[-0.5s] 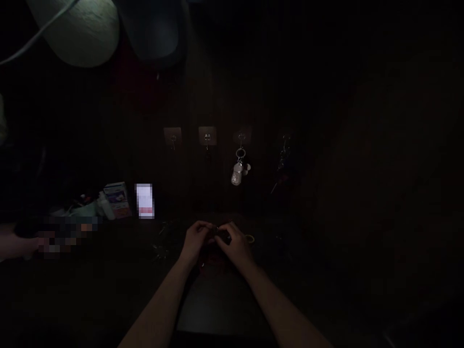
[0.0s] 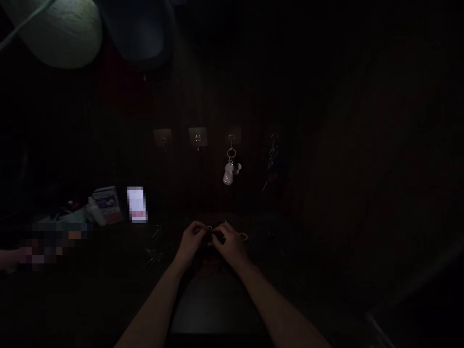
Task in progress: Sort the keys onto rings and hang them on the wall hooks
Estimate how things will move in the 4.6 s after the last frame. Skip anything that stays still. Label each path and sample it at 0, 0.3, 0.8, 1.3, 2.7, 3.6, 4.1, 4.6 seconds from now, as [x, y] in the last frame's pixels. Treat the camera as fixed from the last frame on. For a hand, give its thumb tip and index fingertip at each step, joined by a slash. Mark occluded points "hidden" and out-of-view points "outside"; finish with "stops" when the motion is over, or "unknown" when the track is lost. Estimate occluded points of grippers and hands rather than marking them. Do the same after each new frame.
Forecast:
small dark key bunch: [210, 233] [210, 233] [208, 233] [215, 231] [215, 229] [209, 221] [195, 176] [198, 154]
left hand: [208, 228]/[206, 230] [208, 228]/[208, 228] [208, 228]/[206, 228] [212, 231]/[211, 220] [209, 228]/[209, 220] [209, 213]/[209, 215] [197, 168]/[197, 171] [197, 150]/[197, 148]
right hand: [215, 235]/[211, 234] [216, 231]/[213, 228] [211, 236]/[208, 231] [220, 225]/[217, 225] stops

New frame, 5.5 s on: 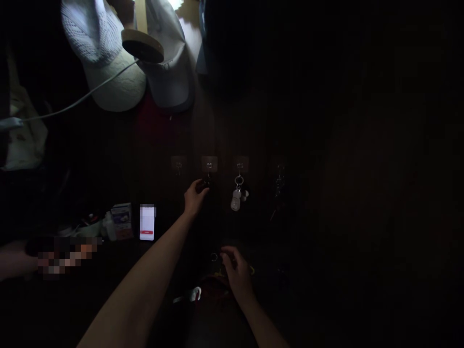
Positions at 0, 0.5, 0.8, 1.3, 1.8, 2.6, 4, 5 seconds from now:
small silver key bunch: [160, 255] [160, 255] [160, 255] hidden hidden [163, 259] [208, 275] [219, 275]
left hand: [208, 188]/[203, 179] [204, 222]/[201, 213] [201, 241]/[203, 234] [187, 261]/[193, 255] [155, 262]/[163, 252] [161, 260]/[164, 245] [201, 266]/[202, 267] [212, 277]/[213, 263]
right hand: [224, 254]/[221, 251] [223, 254]/[221, 252] [223, 255]/[220, 252] [221, 255]/[219, 253] [222, 256]/[219, 253] [221, 256]/[218, 255] [222, 277]/[219, 273] [230, 272]/[227, 271]

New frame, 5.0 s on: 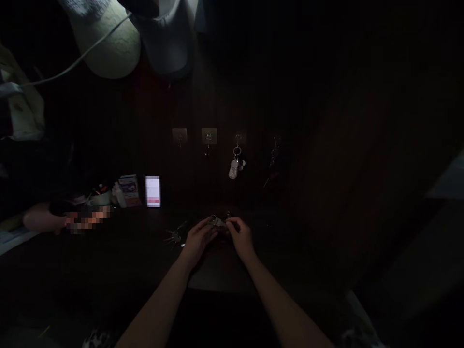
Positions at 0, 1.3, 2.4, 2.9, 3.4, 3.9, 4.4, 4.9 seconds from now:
small silver key bunch: [218, 224] [211, 226] [215, 228] [204, 223] [208, 221] [219, 215] [208, 157] [208, 152]
left hand: [213, 226]/[213, 218] [207, 225]/[209, 214] [214, 228]/[215, 225] [201, 222]/[205, 218] [207, 219]/[212, 219] [218, 207]/[217, 211] [207, 151]/[207, 153] [206, 147]/[206, 149]
right hand: [227, 223]/[225, 223] [221, 225]/[218, 223] [220, 227]/[217, 227] [224, 222]/[222, 222] [223, 220]/[222, 221] [227, 219]/[224, 214] [222, 222]/[217, 217] [223, 221]/[218, 218]

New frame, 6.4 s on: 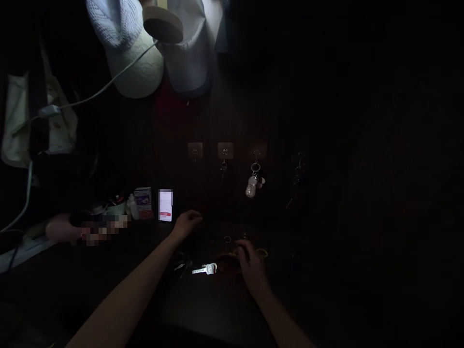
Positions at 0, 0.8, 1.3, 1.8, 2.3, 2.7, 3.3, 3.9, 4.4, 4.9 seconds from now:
dark keys on a ring: [184, 253] [198, 241] [223, 244] [229, 245] [230, 246] [233, 246] [237, 249] [230, 247] stops
left hand: [201, 219]/[201, 217] [198, 241]/[201, 241] [220, 236]/[221, 237] [226, 242]/[226, 243] [227, 245]/[227, 242] [229, 246]/[229, 239] [231, 250]/[235, 245] [229, 245]/[228, 243] [230, 253]/[229, 240] [225, 247]/[224, 234]
right hand: [240, 248]/[234, 244] [240, 248]/[235, 244] [238, 249]/[234, 242] [234, 252]/[233, 242] [236, 251]/[233, 243] [239, 245]/[237, 244] [245, 240]/[245, 243] [238, 248]/[234, 245] [238, 246]/[236, 245] [240, 244]/[238, 243]

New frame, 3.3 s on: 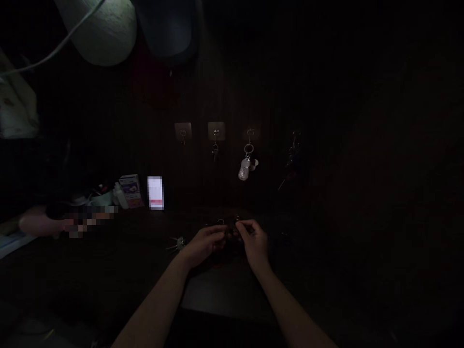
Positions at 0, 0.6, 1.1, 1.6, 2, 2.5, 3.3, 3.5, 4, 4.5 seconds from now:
dark keys on a ring: [231, 232] [224, 231] [225, 231] [223, 229] [226, 232] [226, 226] [210, 155] [214, 148] [216, 151] [214, 153]
left hand: [224, 233]/[229, 228] [222, 229]/[222, 226] [224, 236]/[222, 223] [218, 231]/[217, 218] [222, 231]/[224, 229] [223, 220]/[223, 221] [210, 146]/[209, 149] [213, 141]/[213, 143] [214, 144]/[212, 144] [213, 157]/[211, 156]
right hand: [238, 223]/[238, 226] [231, 230]/[227, 228] [232, 228]/[229, 227] [233, 227]/[232, 226] [232, 230]/[228, 229] [234, 229]/[229, 225] stops

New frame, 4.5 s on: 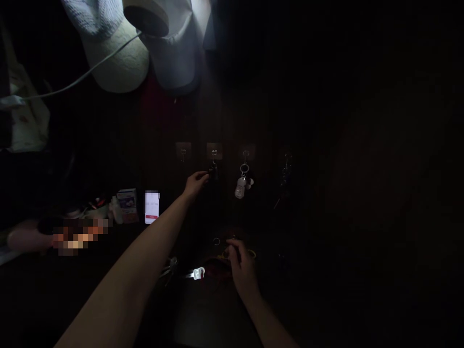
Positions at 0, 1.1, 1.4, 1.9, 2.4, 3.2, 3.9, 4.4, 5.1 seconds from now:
fanned bunch of silver keys: [170, 265] [170, 265] [174, 266] [179, 268] [209, 249] [220, 245] [221, 250] [210, 243] [198, 210]
left hand: [210, 175]/[208, 174] [182, 250]/[184, 246] [176, 261]/[183, 256] [182, 259]/[187, 255] [208, 240]/[206, 235] [220, 248]/[222, 239] [216, 245]/[218, 247] [202, 234]/[207, 231] [198, 206]/[198, 201]

